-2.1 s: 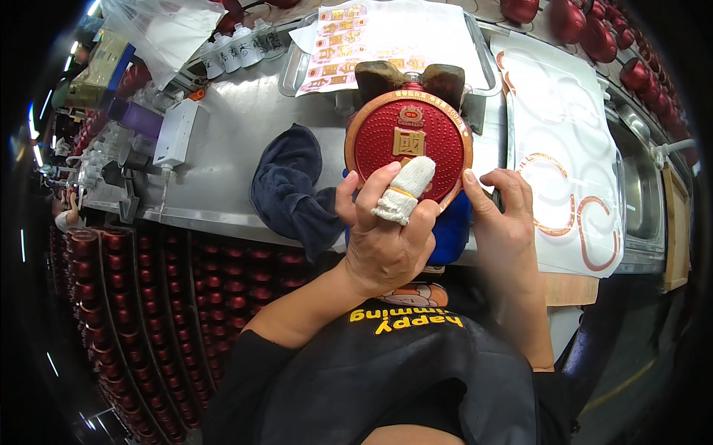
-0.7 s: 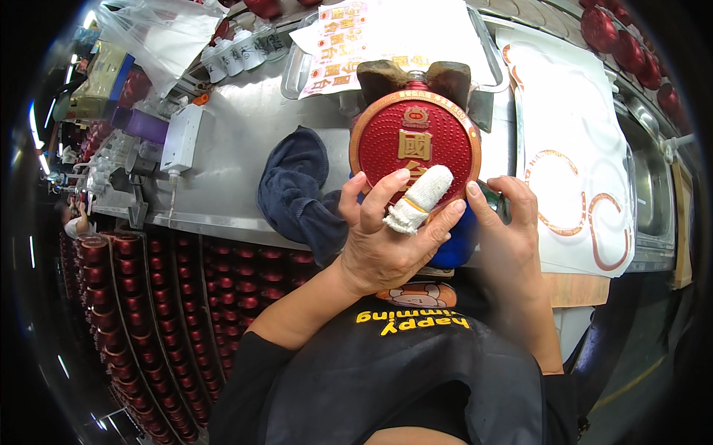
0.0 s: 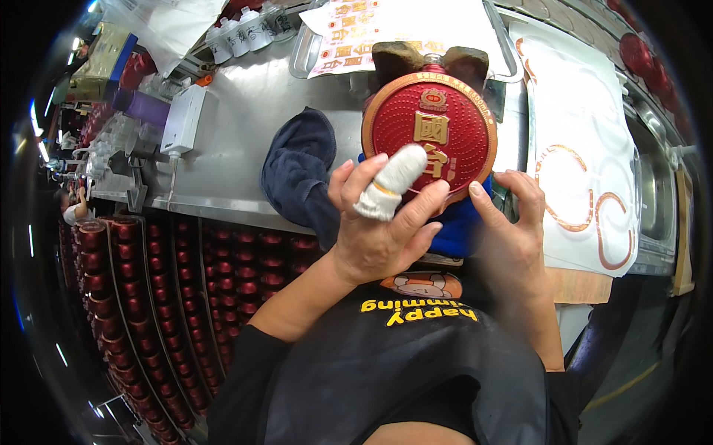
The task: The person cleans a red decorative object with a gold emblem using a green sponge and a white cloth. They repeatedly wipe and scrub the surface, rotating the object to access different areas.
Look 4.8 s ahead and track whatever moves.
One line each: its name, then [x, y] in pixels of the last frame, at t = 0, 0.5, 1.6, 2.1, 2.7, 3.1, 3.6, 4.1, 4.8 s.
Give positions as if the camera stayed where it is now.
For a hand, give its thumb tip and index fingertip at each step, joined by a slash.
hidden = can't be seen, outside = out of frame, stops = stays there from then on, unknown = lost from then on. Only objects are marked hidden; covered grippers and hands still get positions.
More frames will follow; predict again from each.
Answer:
flat green scraper: [501, 200] hidden hidden hidden hidden hidden [462, 178] [427, 180] [446, 178]
gold ring decal strip: [459, 197] [433, 204] [437, 196] [438, 195] [444, 196] [444, 195] [400, 176] stops
left hand: [430, 222]/[444, 190] [409, 203]/[380, 184] [402, 180]/[385, 173] [413, 186]/[368, 135] [427, 189]/[367, 125] [397, 180]/[373, 129] [398, 180]/[374, 128] [388, 178]/[377, 148] [393, 173]/[374, 140]
right hand: [491, 216]/[472, 184] [496, 220]/[471, 184] [488, 228]/[459, 195] [489, 227]/[461, 194] [493, 228]/[465, 193] [494, 228]/[468, 194] [475, 160]/[470, 136] [442, 183]/[427, 150] [451, 167]/[446, 139]

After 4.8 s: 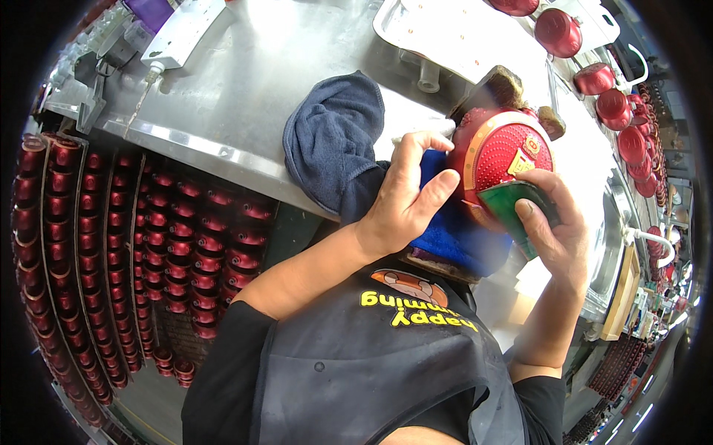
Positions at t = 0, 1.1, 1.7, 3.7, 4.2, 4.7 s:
flat green scraper: [517, 214] [520, 235] hidden [544, 235] [537, 230] [528, 217]
left hand: [461, 187]/[446, 145] [480, 221]/[456, 133] [481, 221]/[457, 128] [525, 225]/[543, 176] [484, 202]/[479, 114] [467, 209]/[452, 114]
right hand: [518, 205]/[518, 178] [528, 233]/[535, 210] unknown

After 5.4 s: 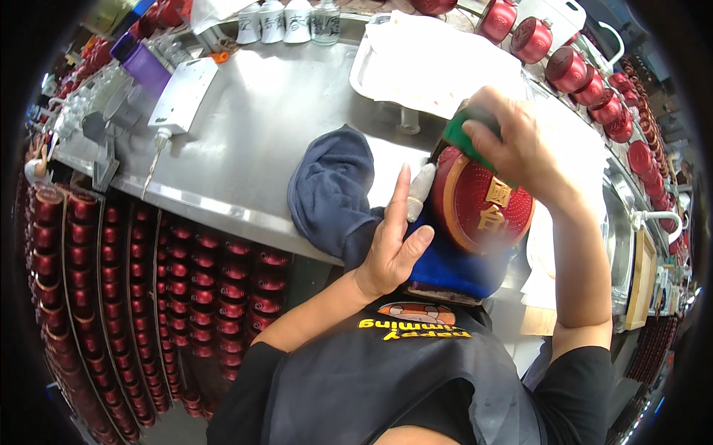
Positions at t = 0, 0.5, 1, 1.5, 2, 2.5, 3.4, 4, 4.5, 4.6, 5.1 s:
dark blue cloth: [332, 191] [332, 191] [332, 191] [332, 191] [332, 191] [332, 191] [340, 202] [380, 200] [500, 172] [512, 165] [429, 198]
flat green scraper: [468, 133] [532, 232] [525, 237] [519, 228] [536, 246] [538, 237] [537, 249] [547, 249] [543, 249] [545, 249] [550, 257]
left hand: [428, 230]/[404, 166] [454, 243]/[421, 162] [454, 230]/[420, 160] [452, 286]/[451, 225] [461, 281]/[504, 250] [489, 186]/[500, 143] [328, 144]/[320, 140] [385, 125]/[380, 135] [458, 190]/[490, 166] [463, 187]/[496, 163] [465, 240]/[487, 214]
right hand: [472, 126]/[478, 113] [541, 218]/[542, 206] [534, 226]/[535, 213] [526, 227]/[528, 213] [548, 241]/[548, 229] [549, 235]/[547, 223] [552, 248]/[551, 232] [560, 246]/[559, 232] [558, 243]/[555, 229] [559, 245]/[555, 230] [565, 253]/[562, 237]

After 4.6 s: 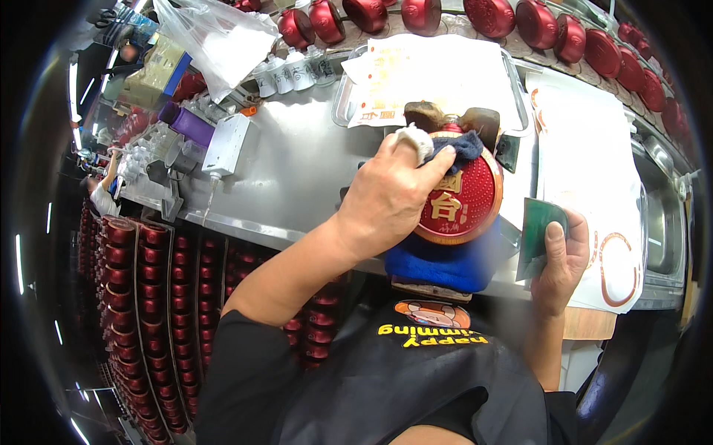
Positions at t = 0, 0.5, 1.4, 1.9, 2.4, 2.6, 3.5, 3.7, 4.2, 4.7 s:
dark blue cloth: [455, 150] [377, 199] [371, 201] [449, 173] [408, 178] [397, 199] [485, 223] [470, 186] [422, 184] [395, 207]
flat green scraper: [539, 234] [545, 242] [541, 243] [496, 240] [483, 229] [484, 227] [527, 237] [523, 233] [519, 231] [510, 237]
left hand: [419, 183]/[446, 153] [429, 232]/[450, 204] [416, 232]/[440, 215] [402, 183]/[438, 160] [377, 184]/[399, 157] [384, 224]/[399, 195] [472, 201]/[499, 185] [460, 159]/[482, 146] [407, 148]/[437, 128] [369, 193]/[393, 163]
right hand: [553, 226]/[550, 211] [560, 233]/[559, 217] [555, 236]/[554, 221] [505, 237]/[507, 221] [490, 222]/[495, 210] [493, 218]/[495, 207] [537, 229]/[541, 216] [534, 225]/[538, 212] [531, 226]/[533, 214] [520, 228]/[524, 216]

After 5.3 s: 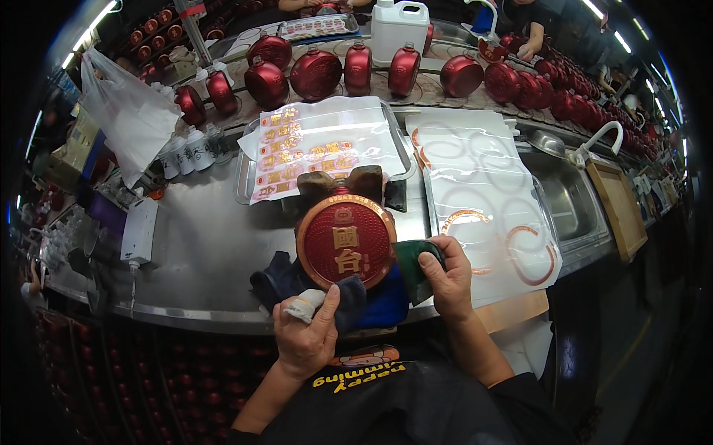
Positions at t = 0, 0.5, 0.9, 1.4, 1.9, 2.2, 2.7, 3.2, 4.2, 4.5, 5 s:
dark blue cloth: [292, 285] [281, 285] [284, 284] [281, 276] [314, 274] [284, 286] [283, 288] [289, 262] [308, 276] [302, 262] [277, 285]
flat green scraper: [416, 267] [421, 267] [427, 265] [428, 264] [436, 256] [431, 262] [433, 260] [439, 262] [434, 255] [435, 251] [430, 259]
left hand: [330, 318]/[338, 288] [356, 310]/[365, 281] [381, 292]/[393, 260] [370, 248]/[380, 219] [300, 255]/[306, 230] [351, 305]/[359, 278] [383, 279]/[397, 252] [393, 242]/[394, 215] [300, 257]/[306, 233] [306, 218]/[316, 197] [332, 302]/[347, 279]
right hand: [421, 256]/[422, 244] [427, 254]/[427, 244] [434, 253]/[434, 243] [435, 253]/[436, 243] [445, 251]/[443, 241] [439, 252]/[435, 241] [440, 254]/[438, 243] [443, 251]/[443, 241] [440, 248]/[440, 239] [443, 245]/[442, 238] [439, 251]/[436, 242]

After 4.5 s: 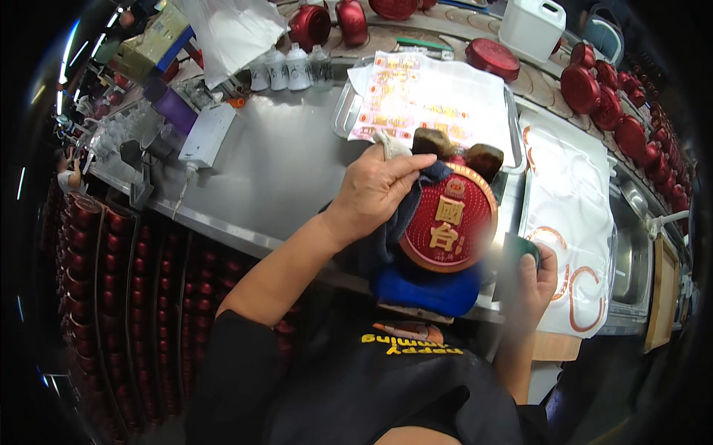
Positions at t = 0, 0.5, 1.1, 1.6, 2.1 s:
dark blue cloth: [392, 220] [355, 234] [350, 216] [337, 194] [337, 194]
flat green scraper: [516, 258] [510, 264] [497, 246] [508, 256] [501, 253]
left hand: [409, 175]/[428, 157] [403, 271]/[430, 254] [359, 175]/[367, 141] [453, 263]/[473, 215] [402, 264]/[400, 215]
right hand: [526, 256]/[526, 248] [522, 261]/[521, 250] [499, 241]/[508, 230] [516, 252]/[523, 239] [502, 248]/[511, 237]

